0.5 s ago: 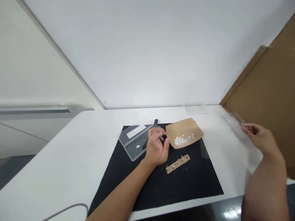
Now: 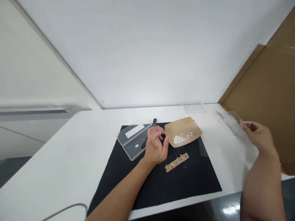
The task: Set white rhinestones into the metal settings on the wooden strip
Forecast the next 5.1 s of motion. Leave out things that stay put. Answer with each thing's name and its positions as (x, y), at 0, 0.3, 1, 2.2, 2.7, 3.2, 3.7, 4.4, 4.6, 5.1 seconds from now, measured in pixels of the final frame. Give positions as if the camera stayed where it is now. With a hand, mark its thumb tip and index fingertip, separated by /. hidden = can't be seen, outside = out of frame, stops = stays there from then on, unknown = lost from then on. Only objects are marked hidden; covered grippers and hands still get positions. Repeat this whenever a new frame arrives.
clear plastic rack of nail tips: (235, 122) (248, 118) (176, 136) (177, 134) (177, 133) (177, 134) (177, 134) (177, 136) stops
left hand: (168, 138)/(161, 133) (168, 138)/(164, 134) (175, 143)/(174, 132) (175, 137)/(175, 136) (174, 137)/(175, 136) (175, 138)/(175, 137) (174, 137)/(174, 137) (176, 140)/(176, 139) stops
right hand: (242, 126)/(242, 124) (254, 116)/(256, 115) (180, 133)/(184, 136) (181, 136)/(180, 130) (181, 136)/(181, 133) (180, 137)/(181, 130) (181, 138)/(182, 132) (180, 139)/(178, 131) (180, 140)/(177, 133) (179, 142)/(176, 132)

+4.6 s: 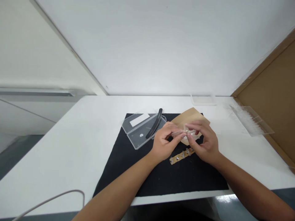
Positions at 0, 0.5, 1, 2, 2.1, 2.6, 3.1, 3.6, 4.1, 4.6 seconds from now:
left hand: (185, 135)/(184, 135) (186, 135)/(185, 135) (186, 136)/(185, 135) (184, 133)/(181, 131) (184, 132)/(180, 130) (181, 128)/(177, 127) (181, 129)/(179, 128) (184, 131)/(181, 132) (184, 131)/(183, 130) (184, 132)/(185, 131)
right hand: (189, 134)/(186, 126) (188, 136)/(185, 125) (187, 137)/(187, 123) (193, 133)/(193, 131) (199, 130)/(199, 130) (198, 127)/(192, 124) (195, 127)/(187, 124) (191, 129)/(186, 126) (189, 129)/(185, 127) (189, 130)/(183, 130)

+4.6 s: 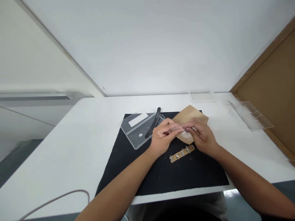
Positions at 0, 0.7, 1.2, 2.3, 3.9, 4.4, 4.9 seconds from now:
clear plastic rack of nail tips: (183, 128) (188, 126) (188, 126) (250, 107) (254, 110) stops
curved black nail file: (154, 123) (154, 123) (154, 123) (155, 120) (175, 121) stops
single clear nail tip: hidden hidden hidden hidden (206, 118) (203, 118) (200, 120)
left hand: (182, 130)/(183, 129) (180, 127)/(181, 127) (179, 127)/(177, 127) (158, 118)/(152, 116) (174, 126)/(177, 119) (174, 126)/(176, 116) (174, 126)/(178, 121)
right hand: (188, 128)/(181, 128) (189, 128)/(187, 121) (185, 129)/(185, 127) (264, 108)/(264, 106) (210, 114)/(204, 109) (205, 120)/(208, 122) (201, 120)/(203, 123)

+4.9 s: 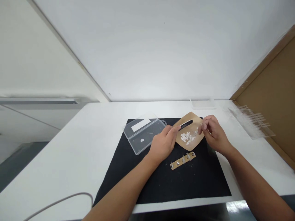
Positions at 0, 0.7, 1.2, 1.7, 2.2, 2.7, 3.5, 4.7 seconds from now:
curved black nail file: (178, 128) (180, 131) (182, 131) (186, 132) (184, 134) (183, 134) stops
single clear nail tip: (201, 127) (194, 127) (195, 127) (197, 126) (193, 128) (188, 133) (187, 132) (186, 130)
left hand: (176, 133)/(180, 127) (180, 135)/(183, 129) (181, 136)/(185, 129) (184, 139)/(190, 133) (184, 137)/(189, 131) (184, 136)/(189, 131) stops
right hand: (202, 127)/(204, 130) (196, 128)/(193, 128) (196, 127)/(196, 128) (199, 127)/(199, 131) (195, 129)/(195, 134) (192, 130)/(195, 136) (191, 128)/(193, 136) (190, 128)/(191, 135)

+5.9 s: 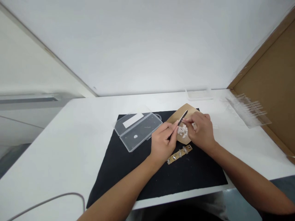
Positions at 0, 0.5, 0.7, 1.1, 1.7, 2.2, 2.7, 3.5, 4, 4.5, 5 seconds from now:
curved black nail file: (177, 125) (178, 125) (177, 126) (179, 126) (174, 123) (150, 120) (148, 122) stops
single clear nail tip: (183, 120) (184, 121) (182, 124) (185, 119) (183, 122) (183, 126) (181, 131) (183, 136) (185, 136) (188, 138) (187, 138)
left hand: (177, 129)/(183, 125) (178, 129)/(184, 123) (177, 129)/(184, 124) (178, 129)/(184, 123) (173, 125)/(177, 119) (154, 117)/(153, 112) (180, 130)/(180, 130) (184, 136)/(183, 137) (184, 136)/(182, 138) (186, 139)/(184, 139) (186, 140)/(187, 136)
right hand: (185, 121)/(188, 128) (187, 120)/(188, 127) (186, 121)/(188, 128) (188, 121)/(188, 126) (186, 122)/(188, 127) (186, 125)/(189, 131) (184, 132)/(187, 139) (183, 136)/(188, 137) (183, 136)/(186, 133) (185, 141)/(188, 137) (187, 141)/(191, 142)

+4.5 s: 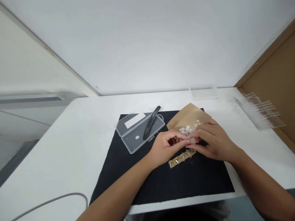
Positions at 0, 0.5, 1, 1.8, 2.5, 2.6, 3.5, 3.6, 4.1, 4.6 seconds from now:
single clear nail tip: (192, 141) (191, 142) (193, 141) (184, 134) (195, 146) (196, 148) hidden hidden hidden hidden
left hand: (190, 142)/(188, 142) (190, 144)/(191, 139) (192, 145)/(192, 139) (182, 132)/(184, 138) (181, 135)/(182, 135) (185, 139)/(186, 137) (193, 156)/(198, 151) (193, 156)/(198, 150) (193, 154)/(194, 155) (192, 153)/(195, 154)
right hand: (189, 144)/(192, 140) (191, 144)/(195, 145) (189, 144)/(197, 146) (187, 140)/(185, 132) (199, 151)/(195, 145) (200, 153)/(195, 148) (197, 152)/(199, 153) (196, 151)/(198, 152) (195, 153)/(201, 153) (198, 153)/(201, 154)

